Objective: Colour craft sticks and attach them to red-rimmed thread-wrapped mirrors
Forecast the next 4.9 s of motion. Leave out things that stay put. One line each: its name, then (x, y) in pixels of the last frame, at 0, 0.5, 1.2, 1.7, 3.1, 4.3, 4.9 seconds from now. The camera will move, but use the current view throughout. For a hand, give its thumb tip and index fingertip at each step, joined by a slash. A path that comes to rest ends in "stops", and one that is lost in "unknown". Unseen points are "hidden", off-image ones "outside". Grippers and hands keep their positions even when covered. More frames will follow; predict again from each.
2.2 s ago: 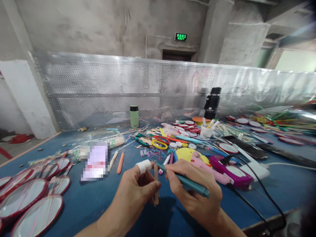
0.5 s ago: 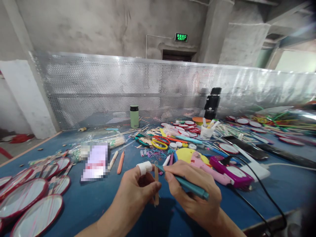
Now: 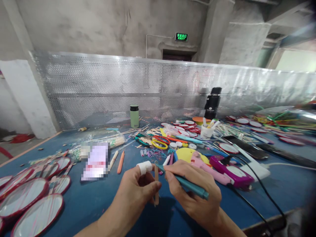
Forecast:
teal marker pen: (183, 182) (188, 180) (168, 154) (179, 153) (180, 156) (191, 120) (174, 140)
wooden craft stick: (157, 184) (155, 182) (143, 164) (146, 154) (156, 158) (147, 149) (150, 151)
left hand: (165, 182)/(161, 180) (166, 180)/(161, 177) (149, 162)/(147, 158) (150, 146)/(150, 152) (160, 153)/(157, 162) (150, 142)/(151, 148) (153, 146)/(153, 149)
right hand: (169, 173)/(164, 174) (173, 170)/(167, 169) (156, 148)/(151, 146) (166, 145)/(161, 144) (172, 150)/(166, 149) (172, 119)/(158, 101) (163, 136)/(159, 138)

